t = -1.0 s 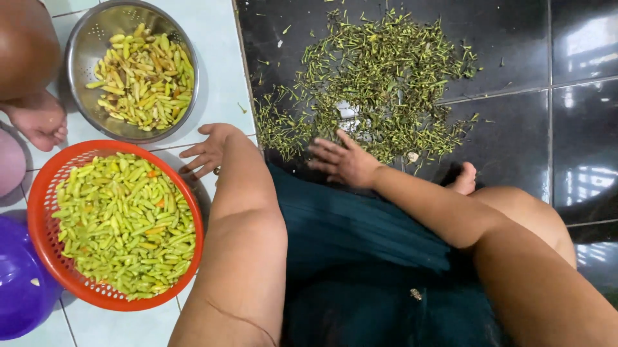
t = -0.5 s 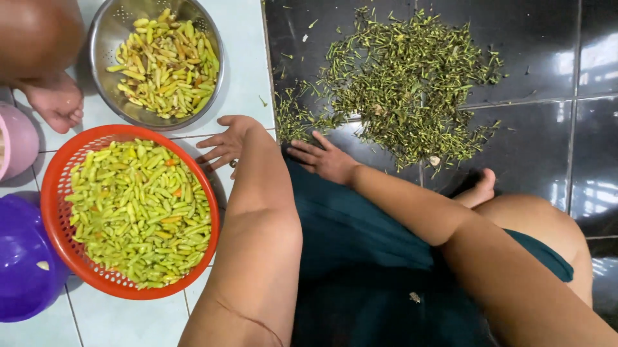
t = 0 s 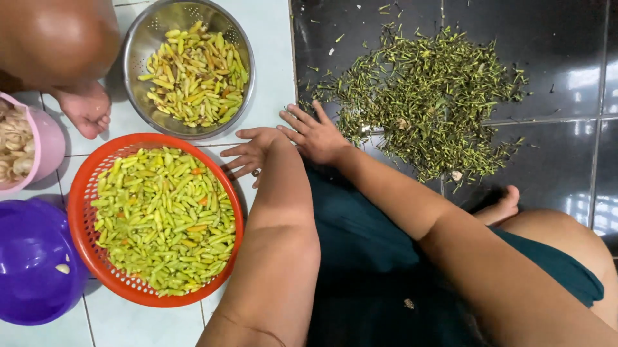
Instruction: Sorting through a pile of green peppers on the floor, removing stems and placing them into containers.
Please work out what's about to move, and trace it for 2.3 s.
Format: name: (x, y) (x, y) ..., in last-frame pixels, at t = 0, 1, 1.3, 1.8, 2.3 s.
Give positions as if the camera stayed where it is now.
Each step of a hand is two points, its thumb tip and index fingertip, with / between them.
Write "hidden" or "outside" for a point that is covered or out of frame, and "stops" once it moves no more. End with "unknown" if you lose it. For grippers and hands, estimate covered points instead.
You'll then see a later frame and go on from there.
pile of green pepper stems: (430, 101) (422, 106) (434, 109) (434, 113) (426, 109)
left hand: (231, 144)/(218, 157) (240, 137)/(220, 162) (241, 155)/(221, 163) (234, 155)/(210, 162) (251, 189)/(221, 176)
right hand: (293, 142)/(282, 120) (305, 117)/(302, 90) (310, 87)/(316, 52) (284, 61)/(288, 32) (303, 118)/(296, 93)

